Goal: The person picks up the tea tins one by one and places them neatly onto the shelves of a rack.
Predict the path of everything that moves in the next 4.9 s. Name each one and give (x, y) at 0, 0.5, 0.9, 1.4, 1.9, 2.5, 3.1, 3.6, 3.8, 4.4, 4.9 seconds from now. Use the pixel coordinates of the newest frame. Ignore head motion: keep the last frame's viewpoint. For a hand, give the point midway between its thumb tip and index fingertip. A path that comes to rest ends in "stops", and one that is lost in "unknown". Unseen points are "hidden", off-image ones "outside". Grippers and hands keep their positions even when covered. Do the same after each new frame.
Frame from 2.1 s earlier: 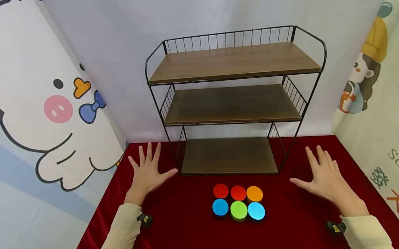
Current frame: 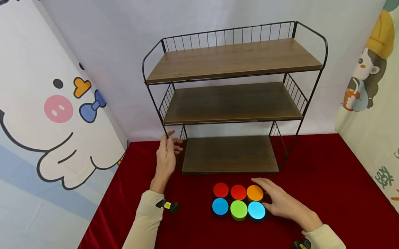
orange round tea tin: (255, 193) (255, 193) (255, 193) (255, 188) (250, 173) (245, 148) (248, 130) (254, 111) (261, 97) (278, 62) (281, 49)
right hand: (251, 187) (249, 189) (250, 188) (249, 184) (245, 170) (241, 149) (243, 130) (250, 112) (256, 100) (272, 66) (273, 55)

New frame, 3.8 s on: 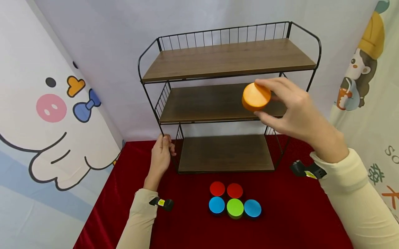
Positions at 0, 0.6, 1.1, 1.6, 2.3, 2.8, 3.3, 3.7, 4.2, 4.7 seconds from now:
orange round tea tin: (256, 97) (273, 62) (275, 49) (274, 52) stops
right hand: (251, 100) (267, 66) (268, 55) (268, 57) (278, 62) (268, 122) (264, 164) (271, 187) (257, 201) (251, 203)

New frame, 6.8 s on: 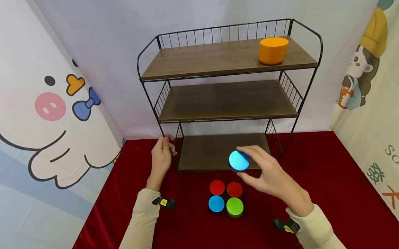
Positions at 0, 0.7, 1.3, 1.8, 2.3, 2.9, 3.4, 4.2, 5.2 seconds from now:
blue round tea tin: (239, 162) (212, 129) (193, 85) (187, 58) (188, 56) (191, 57) stops
right hand: (233, 160) (209, 131) (190, 89) (185, 62) (187, 59) (195, 58) (209, 80) (228, 138) (244, 183)

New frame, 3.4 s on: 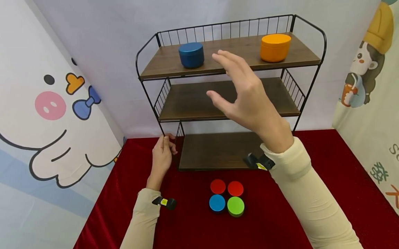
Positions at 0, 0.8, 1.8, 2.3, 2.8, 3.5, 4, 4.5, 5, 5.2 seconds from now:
red round tea tin: (235, 189) (235, 189) (235, 189) (235, 189) (235, 189) (236, 189) (240, 185) (244, 174) (247, 163) (249, 157)
right hand: (208, 78) (228, 137) (245, 182) (238, 183) (233, 184) (233, 186) (236, 181) (240, 172) (243, 162) (246, 156)

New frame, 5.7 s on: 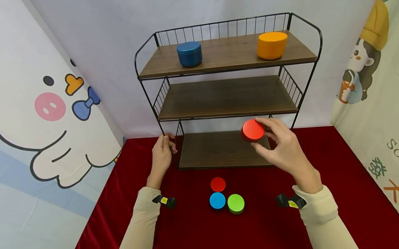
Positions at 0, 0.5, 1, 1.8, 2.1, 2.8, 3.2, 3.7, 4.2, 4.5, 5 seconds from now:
red round tea tin: (252, 131) (263, 109) (271, 99) stops
right hand: (249, 133) (259, 113) (266, 101) (266, 101) (267, 109) (248, 166) (245, 184) (243, 193) (242, 196) (240, 196) (233, 199)

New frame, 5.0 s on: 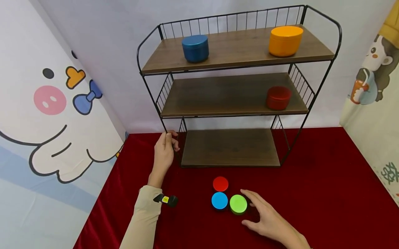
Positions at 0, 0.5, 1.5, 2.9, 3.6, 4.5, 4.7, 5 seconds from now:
green round tea tin: (238, 205) (238, 205) (238, 205) (239, 196) (234, 180) (228, 163) (227, 154) (223, 145)
right hand: (236, 200) (235, 200) (234, 200) (235, 191) (231, 177) (225, 160) (224, 153) (221, 144)

